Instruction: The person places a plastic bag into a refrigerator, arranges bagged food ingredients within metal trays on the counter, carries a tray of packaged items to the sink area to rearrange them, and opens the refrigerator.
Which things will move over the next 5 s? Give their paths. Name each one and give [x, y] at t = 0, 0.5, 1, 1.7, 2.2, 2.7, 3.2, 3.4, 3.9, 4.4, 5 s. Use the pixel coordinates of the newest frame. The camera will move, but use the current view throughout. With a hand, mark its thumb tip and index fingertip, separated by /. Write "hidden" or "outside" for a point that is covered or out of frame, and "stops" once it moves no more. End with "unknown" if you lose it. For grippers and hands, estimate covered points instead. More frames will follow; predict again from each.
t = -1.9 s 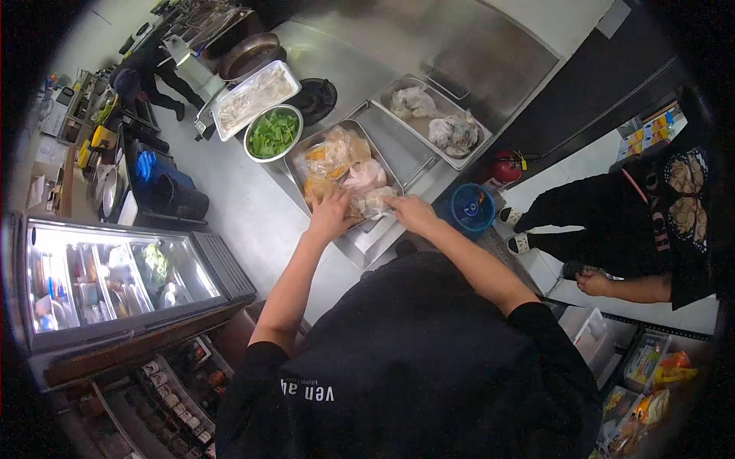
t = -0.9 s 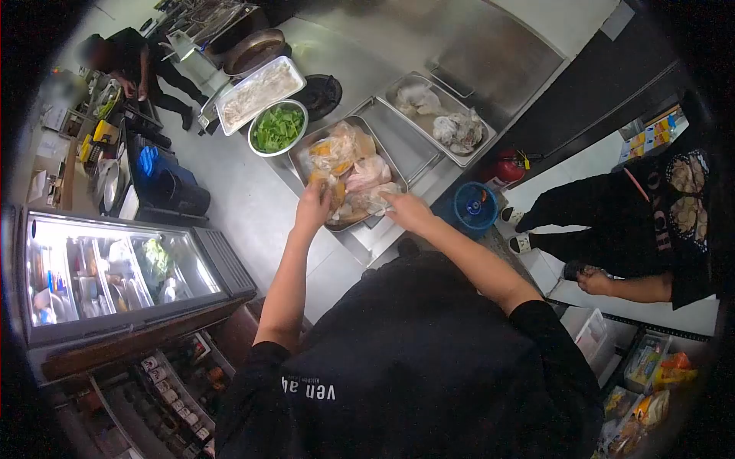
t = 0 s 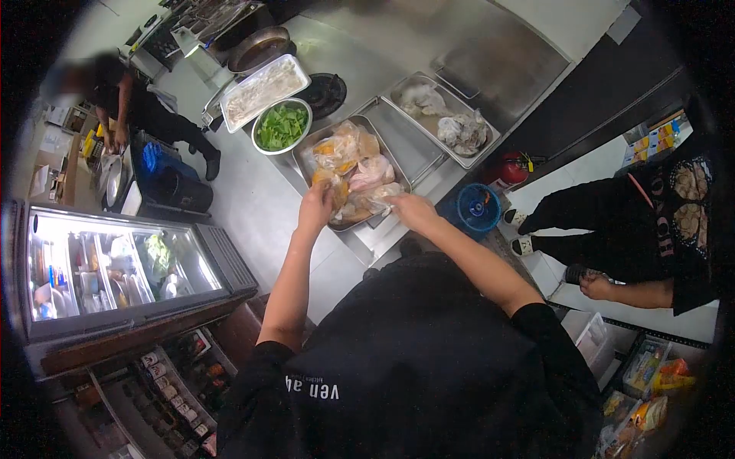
clear bag of sausages with garlic label: [369, 143] [369, 143] [369, 143] [357, 129] [351, 115] [339, 82] [330, 85] [328, 87] [333, 96] [333, 103] [344, 108]
left hand: [331, 192]/[327, 182] [345, 203]/[338, 191] [349, 167]/[347, 154] [338, 169]/[334, 156] [331, 127]/[331, 122] [309, 97]/[317, 90] [306, 100]/[304, 90] [306, 103]/[303, 94] [310, 111]/[306, 101] [312, 114]/[310, 106] [323, 131]/[337, 124]
right hand: [396, 211]/[388, 201] [396, 203]/[391, 201] [369, 177]/[374, 154] [359, 117]/[359, 117] [357, 86]/[353, 91] [341, 39]/[338, 44] [340, 41]/[337, 45] [337, 47]/[337, 48] [345, 55]/[344, 53] [344, 66]/[334, 55] [337, 88]/[335, 80]

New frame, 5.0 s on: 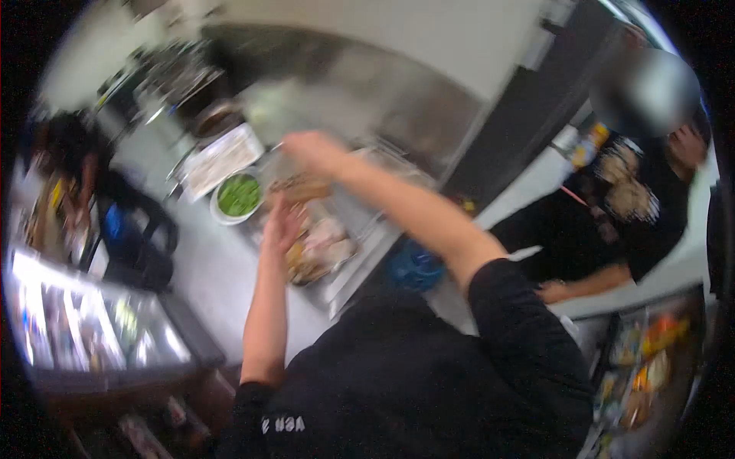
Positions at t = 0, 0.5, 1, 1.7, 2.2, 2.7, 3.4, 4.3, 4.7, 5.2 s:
clear bag of sausages with garlic label: [296, 176] [323, 184] [321, 189] [304, 202] [297, 198] [331, 180] [354, 152] [381, 143] [387, 139] [378, 139]
left hand: [280, 196]/[290, 191] [300, 199]/[308, 191] [319, 196]/[320, 186] [313, 204]/[307, 194] [301, 189]/[294, 179] [332, 177]/[324, 167] [345, 164]/[337, 155] [358, 164]/[345, 154] [357, 158]/[344, 143] [364, 165]/[358, 163]
right hand: [290, 158]/[288, 151] [317, 154]/[316, 148] [328, 166]/[328, 162] [324, 170]/[327, 163] [314, 171]/[321, 161] [345, 157]/[350, 152] [355, 152]/[354, 140] [383, 164]/[374, 155] [381, 165]/[376, 155] [387, 155]/[388, 157]

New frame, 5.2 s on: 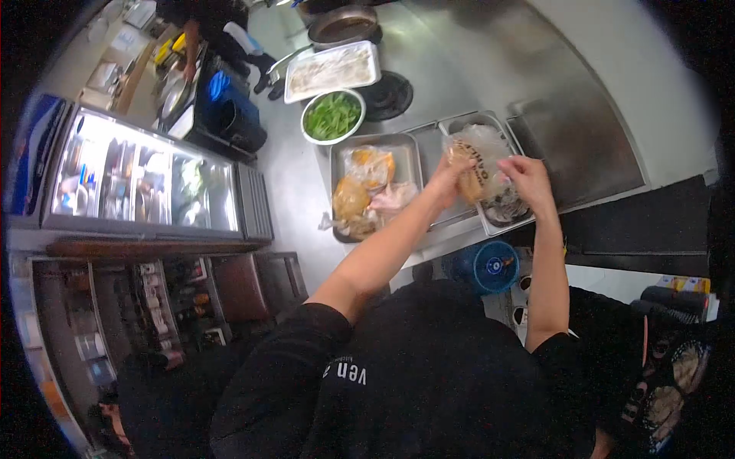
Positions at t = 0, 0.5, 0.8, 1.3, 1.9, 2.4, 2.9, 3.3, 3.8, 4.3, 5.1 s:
clear bag of sausages with garlic label: [475, 168] [521, 289] [572, 356] [602, 378] [629, 383] [634, 362] [572, 438] stops
small clear bag of pale meat: [400, 227] [400, 227] [400, 227] [400, 227] [400, 227] [400, 227] [400, 227] [386, 221] [394, 203] [388, 214] [383, 218]
left hand: [470, 159]/[467, 149] [353, 201]/[349, 184] [344, 213]/[342, 200] [346, 203]/[343, 186] [346, 206]/[344, 190] [355, 222]/[356, 209] [357, 222]/[353, 208] [333, 216]/[327, 206] [332, 226]/[328, 216] [360, 228]/[359, 220] [362, 236]/[371, 228]
right hand: [500, 166]/[502, 167] [595, 233]/[595, 223] [626, 299]/[629, 294] [641, 370]/[645, 365] [656, 369]/[655, 367] [663, 352]/[662, 354] [483, 231]/[487, 220] [385, 226]/[386, 222] [400, 197]/[405, 196] [396, 211]/[397, 208] [392, 216]/[392, 212]

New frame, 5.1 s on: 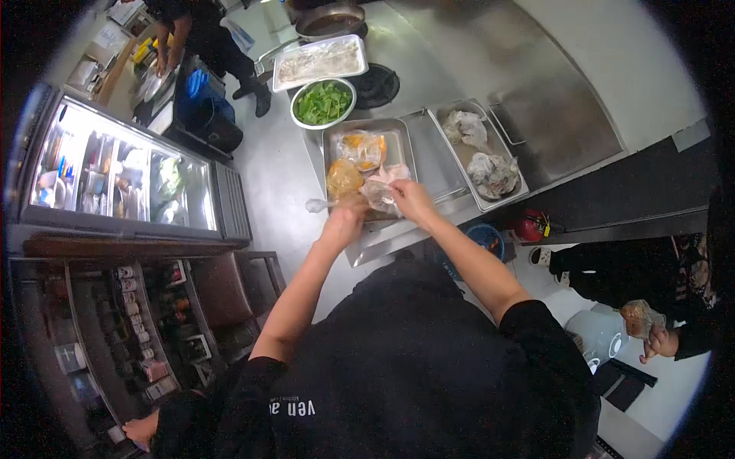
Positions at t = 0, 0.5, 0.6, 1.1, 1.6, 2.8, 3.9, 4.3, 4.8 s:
left hand: [360, 214]/[370, 204] [326, 225]/[326, 222] [316, 230]/[316, 227] [344, 165]/[349, 147] [369, 178]/[369, 169] [347, 138]/[344, 133] [322, 162]/[323, 166] [319, 174]/[323, 179] [357, 210]/[353, 203]
right hand: [390, 192]/[390, 189] [374, 159]/[367, 151] [378, 150]/[376, 146] [373, 154]/[373, 152] [370, 158]/[375, 148] [385, 179]/[397, 165] [400, 196]/[398, 191] [406, 187]/[407, 182] [378, 204]/[378, 200]

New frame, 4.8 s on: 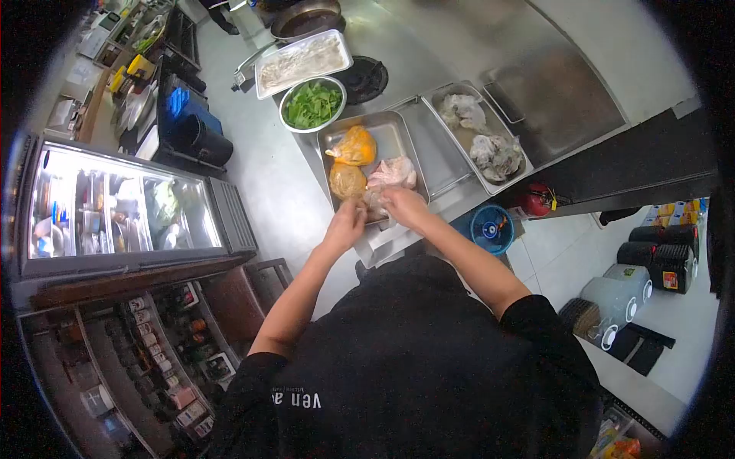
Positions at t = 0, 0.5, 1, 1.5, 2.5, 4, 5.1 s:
shallow steel tray of bagged chicken: [372, 168] [370, 169] [371, 169] [373, 180] [432, 127] [478, 118] [433, 129]
left hand: [365, 212]/[360, 205] [346, 201]/[326, 189] [339, 187]/[347, 185] [336, 193]/[342, 190] [412, 110]/[412, 104] [481, 106]/[463, 80] [399, 139]/[401, 119]
right hand: [386, 202]/[385, 198] [400, 179]/[399, 165] [406, 191]/[399, 179] [379, 184]/[366, 160] [422, 127]/[428, 97] [456, 120]/[481, 97] [416, 142]/[437, 105]

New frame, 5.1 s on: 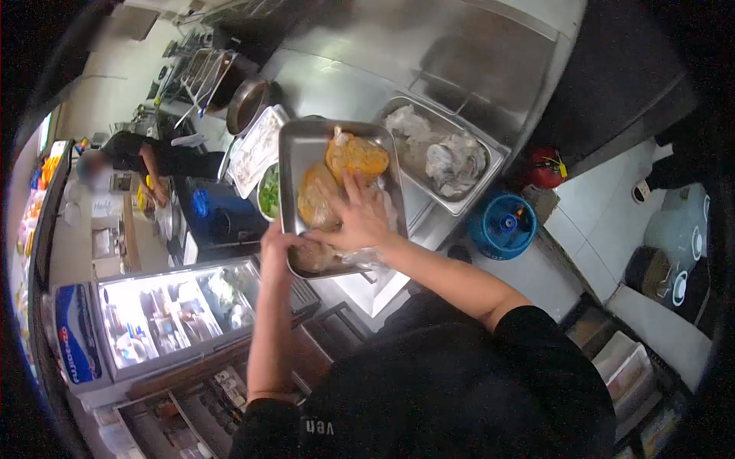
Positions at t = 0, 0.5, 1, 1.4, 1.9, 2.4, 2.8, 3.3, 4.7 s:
small clear bag of pale meat: [362, 257] [362, 257] [358, 263] [349, 276] [361, 267] [417, 214] [498, 157] [439, 109] [241, 226]
shallow steel tray of bagged chicken: [341, 197] [354, 246] [354, 227] [354, 227] [354, 227] [354, 227] [354, 227] [354, 227] hidden
deep steel tray of bagged seafood: [436, 151] [436, 151] [436, 151] [436, 151] [436, 151] [436, 151] [433, 147] [432, 148] [307, 239]
left hand: [297, 239]/[302, 211] [325, 287]/[327, 267] [339, 276]/[316, 254] [345, 277]/[339, 255] [334, 239]/[328, 219] [350, 213]/[345, 193] [416, 174]/[423, 175] [419, 172]/[411, 161] [280, 281]/[270, 253]
right hand: [313, 233]/[324, 179] [348, 275]/[337, 254] [361, 233]/[356, 223] [358, 266]/[356, 244] [385, 268]/[366, 256] [424, 204]/[415, 197] [495, 122]/[493, 123] [429, 126]/[447, 121] [233, 217]/[255, 211]

